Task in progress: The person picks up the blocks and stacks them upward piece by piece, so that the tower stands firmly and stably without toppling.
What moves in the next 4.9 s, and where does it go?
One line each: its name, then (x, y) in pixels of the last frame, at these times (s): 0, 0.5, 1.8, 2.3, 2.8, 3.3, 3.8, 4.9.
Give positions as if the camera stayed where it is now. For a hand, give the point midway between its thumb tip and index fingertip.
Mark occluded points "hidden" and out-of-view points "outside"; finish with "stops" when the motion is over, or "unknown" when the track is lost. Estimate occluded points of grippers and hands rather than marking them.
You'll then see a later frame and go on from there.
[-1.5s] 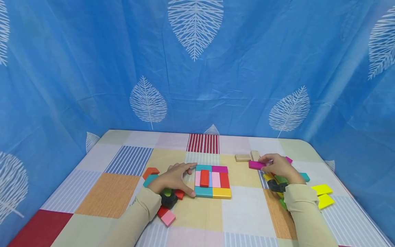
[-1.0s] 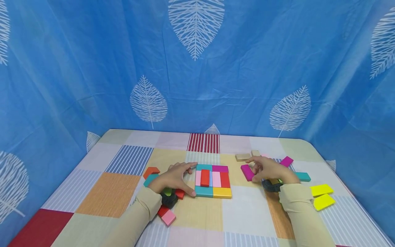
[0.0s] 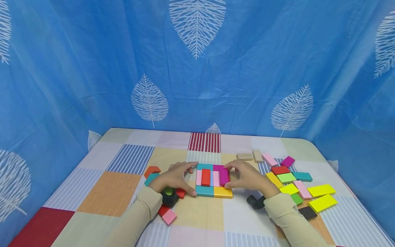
long yellow block: (322, 191) (322, 191) (322, 191) (322, 191) (311, 180) (300, 169) (275, 168) (230, 172)
right hand: (226, 178) (224, 180) (311, 171) (331, 190) unknown

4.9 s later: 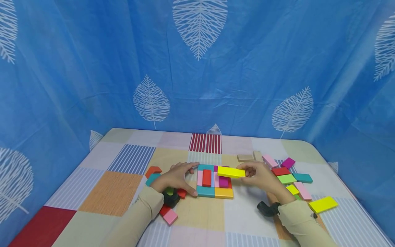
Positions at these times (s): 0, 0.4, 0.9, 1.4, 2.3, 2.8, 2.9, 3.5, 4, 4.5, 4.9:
long yellow block: (231, 172) (219, 171) stops
left hand: (200, 179) (200, 179) (200, 178) (200, 178) (206, 180) (210, 174) (211, 173) (211, 172) (211, 172) (207, 176) (205, 178)
right hand: (240, 176) (227, 174) (224, 173) (224, 173) (226, 179) (227, 179) (227, 179) (228, 180) (229, 180) (263, 178) (310, 183)

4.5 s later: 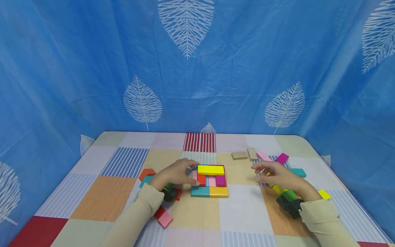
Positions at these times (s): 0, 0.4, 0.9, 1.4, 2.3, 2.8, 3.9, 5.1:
long yellow block: (324, 195) (324, 195) (317, 199) (321, 189) (251, 177) (225, 179) (210, 177) (210, 179)
right hand: (256, 175) (303, 178) (325, 199) (332, 194) (262, 180) (235, 182) (221, 180) (225, 173)

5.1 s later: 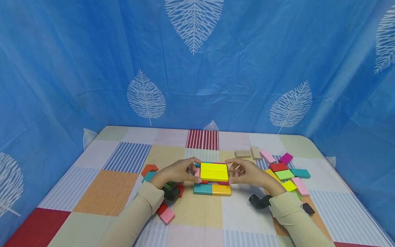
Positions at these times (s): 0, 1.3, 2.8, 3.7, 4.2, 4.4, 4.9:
golden-orange block: hidden (260, 178) (214, 169) (210, 169) stops
plain wooden block: (243, 154) (243, 154) (243, 154) (243, 154) (243, 154) (242, 154) (239, 163)
right hand: (229, 172) (260, 179) (217, 170) (218, 164) (245, 154) (247, 153) (241, 165)

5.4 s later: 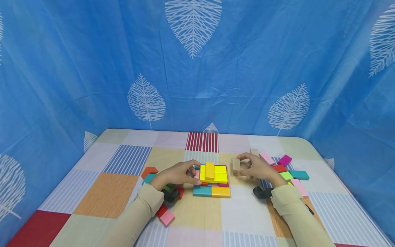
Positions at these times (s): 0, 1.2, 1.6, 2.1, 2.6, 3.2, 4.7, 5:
plain wooden block: (236, 166) (220, 171) stops
plain wooden block: (254, 152) (254, 152) (254, 152) (254, 152) (254, 152) (253, 154) (236, 156) (228, 158)
left hand: (202, 176) (210, 171) stops
right hand: (239, 168) (223, 174) (222, 173) (222, 173) (222, 173) (256, 155) (243, 159) (235, 160)

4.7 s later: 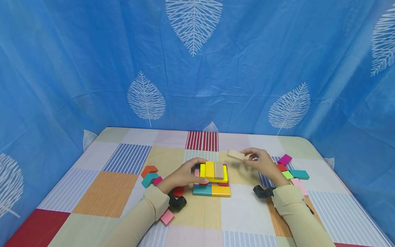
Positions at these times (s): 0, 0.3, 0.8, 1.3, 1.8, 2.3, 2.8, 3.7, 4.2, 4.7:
plain wooden block: (236, 155) (228, 157) (218, 161) (215, 162) stops
light pink block: (267, 158) (267, 158) (267, 158) (267, 158) (267, 158) (266, 157) (266, 157) (250, 157) (231, 165) (219, 172)
right hand: (243, 158) (235, 159) (226, 162) (222, 164) (223, 163) (251, 150) (273, 157) (257, 160) (238, 166) (225, 174)

